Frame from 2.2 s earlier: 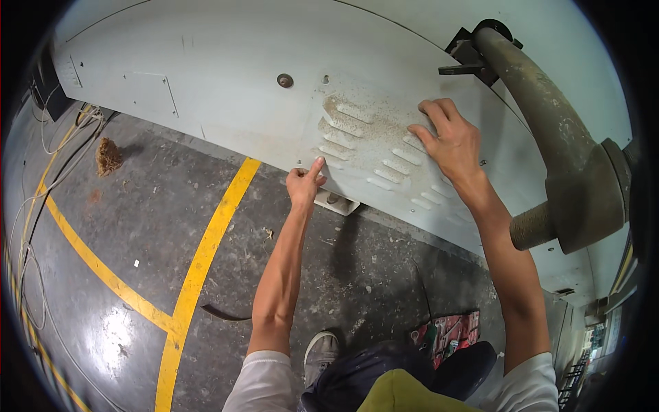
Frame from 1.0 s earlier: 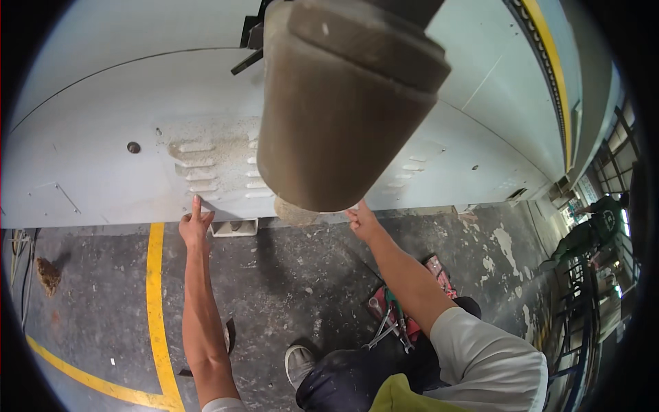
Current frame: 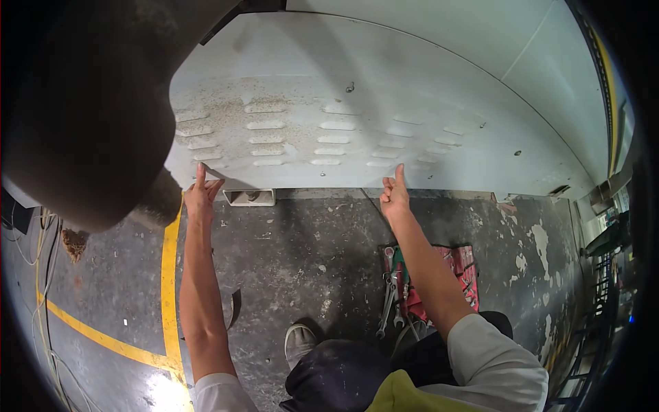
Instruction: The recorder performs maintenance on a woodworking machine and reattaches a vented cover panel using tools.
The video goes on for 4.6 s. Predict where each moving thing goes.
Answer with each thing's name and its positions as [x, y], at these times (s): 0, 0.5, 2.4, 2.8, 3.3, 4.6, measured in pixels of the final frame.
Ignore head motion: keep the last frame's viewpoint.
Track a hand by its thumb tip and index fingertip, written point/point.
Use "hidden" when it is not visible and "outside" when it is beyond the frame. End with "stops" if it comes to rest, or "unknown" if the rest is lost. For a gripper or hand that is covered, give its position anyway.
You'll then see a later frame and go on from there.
left hand: [201, 165]/[210, 175] [193, 168]/[204, 183] [99, 205]/[103, 173] unknown
right hand: [402, 164]/[387, 177] [402, 171]/[384, 185] [433, 229]/[423, 229] [490, 177]/[484, 177] [472, 163]/[474, 166] [453, 169]/[435, 177]

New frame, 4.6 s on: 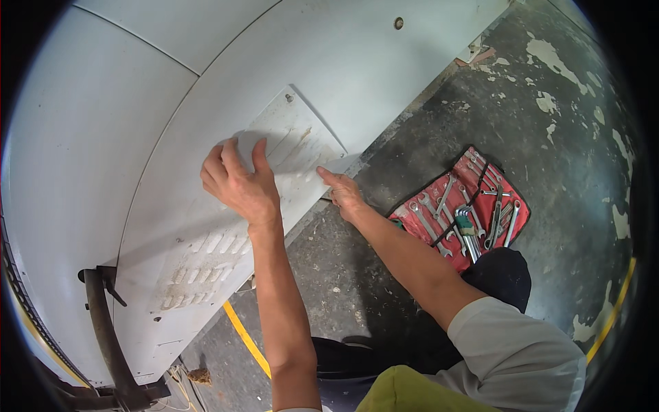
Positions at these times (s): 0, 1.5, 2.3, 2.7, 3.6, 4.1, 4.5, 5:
grey vented cover panel: [235, 206] [247, 210] [244, 203] [242, 201] [241, 211] [237, 219] [248, 209] [255, 204]
left hand: [257, 146]/[232, 141] [207, 273]/[238, 272] [211, 270]/[236, 267] [208, 269]/[237, 267] [210, 269]/[239, 264] [210, 275]/[231, 263] [204, 283]/[234, 267] [205, 289]/[227, 273]
right hand: [318, 170]/[324, 180] [307, 171]/[316, 184] [284, 119]/[310, 122] [281, 110]/[299, 106] [323, 170]/[324, 173] [329, 167]/[335, 171] [314, 178]/[316, 181] [316, 184]/[316, 183]

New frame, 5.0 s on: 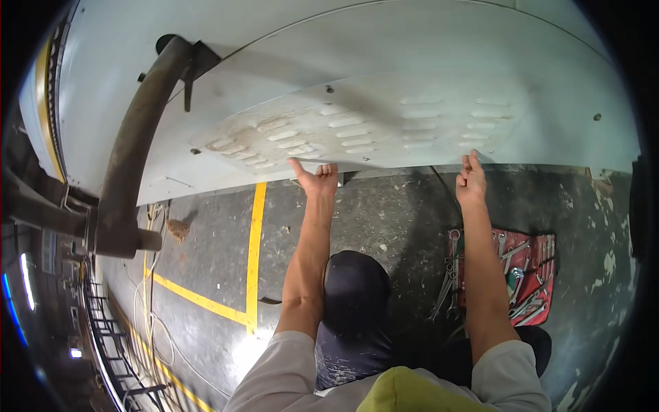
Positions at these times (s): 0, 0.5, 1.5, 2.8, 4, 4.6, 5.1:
grey vented cover panel: [369, 122] [362, 123] [365, 121] [375, 110] [353, 129] [372, 111] [372, 111]
left hand: [287, 158]/[320, 159] [283, 166]/[317, 167] [286, 159]/[314, 163] [286, 148]/[295, 148] [232, 148]/[272, 169] [277, 158]/[278, 166] [374, 198]/[362, 179]
right hand: [474, 150]/[468, 149] [476, 148]/[465, 153] [474, 134]/[462, 152] [466, 129]/[502, 118] [461, 134]/[501, 127] [489, 146]/[508, 143] [475, 198]/[475, 203]

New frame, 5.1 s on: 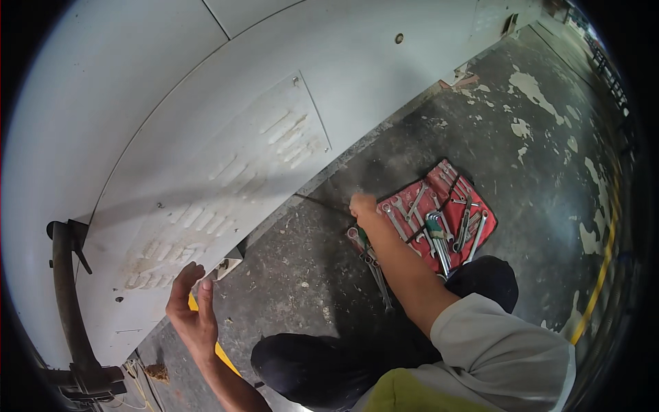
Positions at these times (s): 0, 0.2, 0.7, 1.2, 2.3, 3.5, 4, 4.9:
small metal hex key: hidden hidden hidden [250, 188] [277, 97] hidden hidden [330, 198]
left hand: [199, 290]/[190, 279] [172, 320]/[161, 307] [230, 274]/[236, 267] [248, 203]/[250, 202] [242, 226]/[237, 221] [335, 216]/[327, 214] [357, 245]/[355, 244] [329, 215]/[327, 212]
right hand: [337, 201]/[342, 204] [334, 205]/[339, 201] [210, 254]/[191, 228] [244, 174]/[246, 178] [283, 99]/[289, 99] [419, 226]/[419, 226] [402, 227]/[403, 224] [338, 203]/[332, 200]

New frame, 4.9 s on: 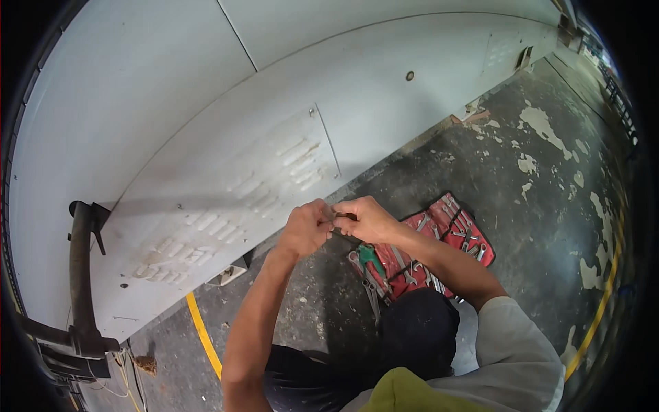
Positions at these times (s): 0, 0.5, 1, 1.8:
small metal hex key: [335, 214] [322, 169] [307, 119] [295, 122]
left hand: [332, 229]/[331, 226] [270, 226]/[257, 221] [282, 238]/[273, 238] [275, 184]/[271, 182]
right hand: [341, 219]/[337, 216] [309, 173]/[309, 169] [311, 124]/[316, 125] [304, 117]/[304, 120]

